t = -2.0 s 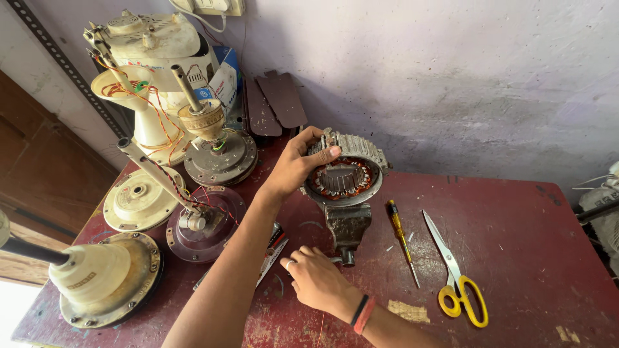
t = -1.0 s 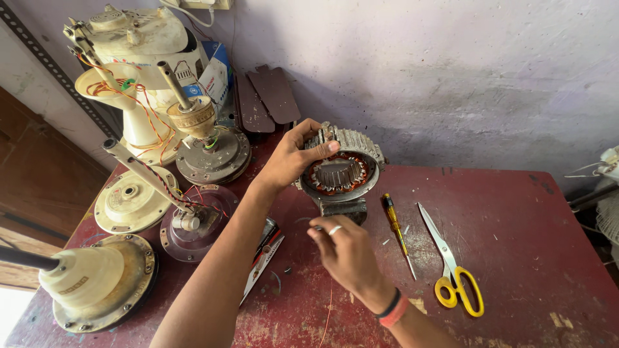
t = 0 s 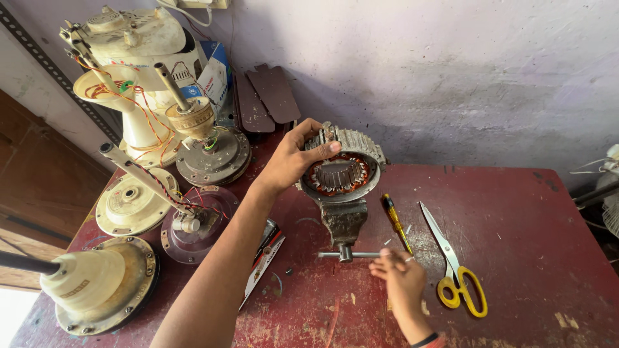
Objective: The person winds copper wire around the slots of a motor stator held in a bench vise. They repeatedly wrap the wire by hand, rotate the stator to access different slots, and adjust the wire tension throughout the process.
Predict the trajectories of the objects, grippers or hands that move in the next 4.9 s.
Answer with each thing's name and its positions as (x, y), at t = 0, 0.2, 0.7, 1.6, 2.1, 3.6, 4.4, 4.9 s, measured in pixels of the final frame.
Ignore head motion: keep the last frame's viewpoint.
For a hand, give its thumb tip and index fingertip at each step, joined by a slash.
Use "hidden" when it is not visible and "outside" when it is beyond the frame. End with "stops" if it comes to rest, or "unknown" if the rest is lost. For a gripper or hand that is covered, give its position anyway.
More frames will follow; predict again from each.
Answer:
right hand: (386, 252)/(383, 254) (365, 256)/(367, 250) (354, 260)/(358, 249) (278, 272)/(277, 267) (273, 255)/(277, 252) (384, 234)/(388, 223) (371, 248)/(367, 250) (335, 257)/(340, 247)

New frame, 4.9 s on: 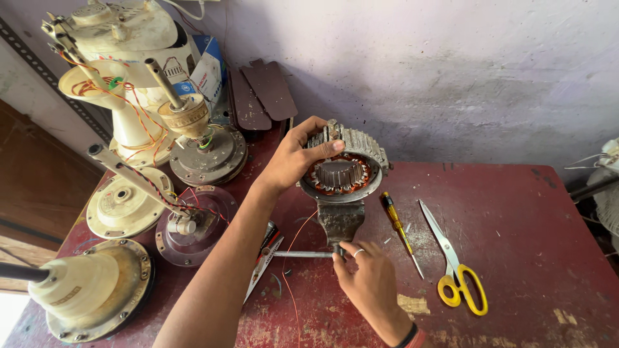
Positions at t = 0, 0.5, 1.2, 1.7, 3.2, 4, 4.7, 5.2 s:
left hand: (341, 143)/(336, 136) (339, 143)/(332, 139) (343, 146)/(330, 142) (347, 146)/(332, 139) (326, 214)/(301, 213) (361, 206)/(339, 198) (346, 204)/(342, 197) (344, 205)/(344, 201)
right hand: (336, 257)/(341, 247) (278, 265)/(283, 242) (314, 239)/(326, 246) (313, 241)/(365, 192) (375, 253)/(387, 253) (383, 253)/(385, 257) (374, 249)/(378, 247) (383, 259)/(388, 263)

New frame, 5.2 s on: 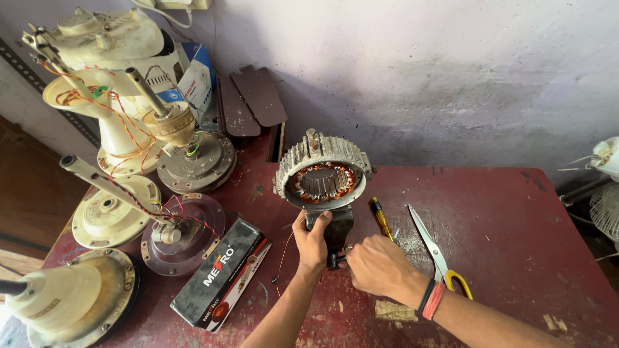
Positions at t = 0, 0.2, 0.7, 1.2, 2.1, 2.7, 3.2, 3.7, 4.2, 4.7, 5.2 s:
metal bench vise with sliding handle: (335, 228) (334, 230) (334, 229) (335, 230) (333, 229) (331, 226) (332, 230) (324, 226) (317, 224) stops
thin copper wire: (280, 271) (280, 271) (280, 271) (280, 271) (280, 271) (280, 271) (280, 271) (280, 271) (280, 271) (280, 271) (264, 305)
left hand: (327, 214)/(328, 210) (325, 214)/(326, 212) (323, 215)/(324, 211) (326, 215)/(327, 213) (324, 215)/(326, 214) (322, 217)/(323, 213) (323, 217)/(325, 214) (323, 266)/(313, 252) (324, 219)/(307, 213) (324, 212)/(313, 210) (321, 206)/(318, 215)
right hand: (367, 268)/(373, 272) (364, 265)/(373, 273) (345, 262)/(369, 268) (355, 264)/(377, 274) (351, 266)/(366, 272) (347, 262)/(368, 272) (343, 264)/(362, 271) (344, 253)/(347, 252) (338, 201)/(361, 149) (327, 202)/(331, 177) (327, 201)/(331, 176)

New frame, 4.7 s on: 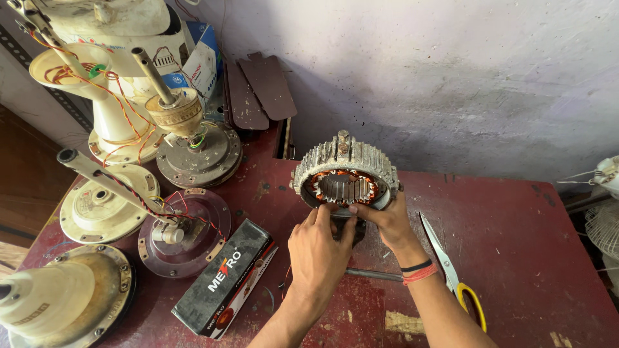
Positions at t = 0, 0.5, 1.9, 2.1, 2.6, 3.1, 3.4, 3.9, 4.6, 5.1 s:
thin copper wire: (288, 273) (311, 338) outside outside (340, 272) (353, 247) (353, 247) (337, 312) (349, 293) (350, 295)
left hand: (348, 221)/(335, 218) (346, 214)/(340, 223) (361, 244)/(346, 247) (357, 245)/(356, 247) (323, 328)/(331, 317) (349, 260)/(342, 236) (364, 229)/(354, 202) (350, 223)/(347, 224) (350, 216)/(339, 204) (352, 215)/(348, 210)
right hand: (349, 210)/(354, 182) (350, 209)/(354, 182) (355, 210)/(354, 190) (355, 208)/(356, 187) (355, 212)/(358, 183) (367, 206)/(383, 159) (371, 205)/(377, 169) (370, 207)/(367, 179) (357, 211)/(357, 184) (355, 210)/(355, 187)

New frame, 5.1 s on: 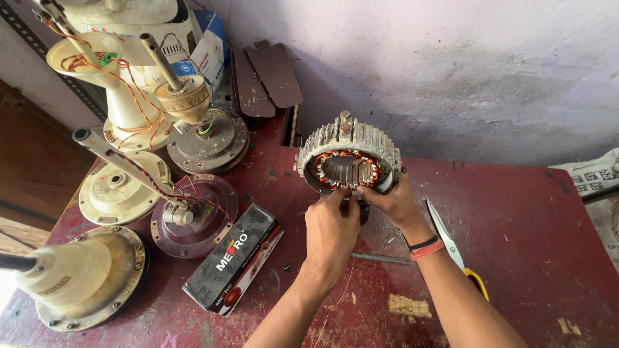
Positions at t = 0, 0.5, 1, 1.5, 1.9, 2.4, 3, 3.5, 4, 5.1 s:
thin copper wire: (349, 273) (350, 271) (351, 275) (353, 233) (346, 262) (331, 275) (329, 304) (349, 320) (338, 313) (335, 238)
left hand: (352, 195)/(349, 191) (355, 192)/(354, 187) (354, 209)/(350, 195) (345, 271)/(347, 265) (310, 333)/(316, 330) (334, 224)/(341, 202) (343, 214)/(355, 198) (348, 220)/(350, 202) (339, 205)/(335, 198) (338, 191)/(332, 196)
right hand: (356, 191)/(357, 169) (359, 190)/(361, 167) (357, 191)/(357, 171) (358, 191)/(359, 171) (357, 192)/(359, 167) (369, 220)/(396, 186) (327, 300)/(334, 284) (343, 245)/(342, 241) (357, 184)/(357, 190) (337, 265)/(336, 259)

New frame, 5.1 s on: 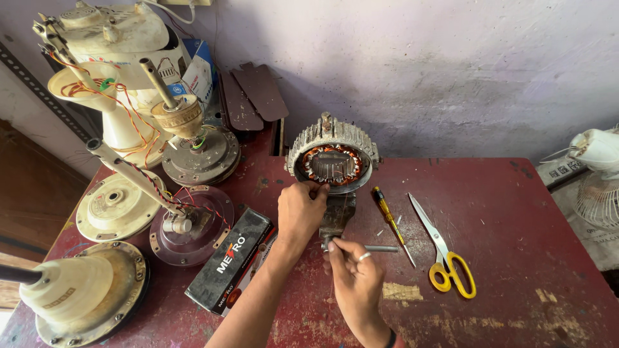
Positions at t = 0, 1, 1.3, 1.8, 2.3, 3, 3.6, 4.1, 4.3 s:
thin copper wire: (327, 232) (340, 301) (338, 301) (341, 298) (338, 195) (340, 196) stops
left hand: (326, 186)/(320, 191) (269, 141)/(278, 151) (294, 122)/(323, 150) (302, 128)/(327, 149) (295, 128)/(324, 144) (308, 195)/(297, 138) (329, 193)/(322, 161) stops
right hand: (330, 251)/(329, 246) (344, 193)/(347, 186) (340, 194)/(344, 187) (328, 193)/(338, 186) (330, 201)/(330, 199) (333, 200)/(331, 201) (332, 199)/(331, 198) (330, 200)/(330, 203) (335, 208)/(332, 212)

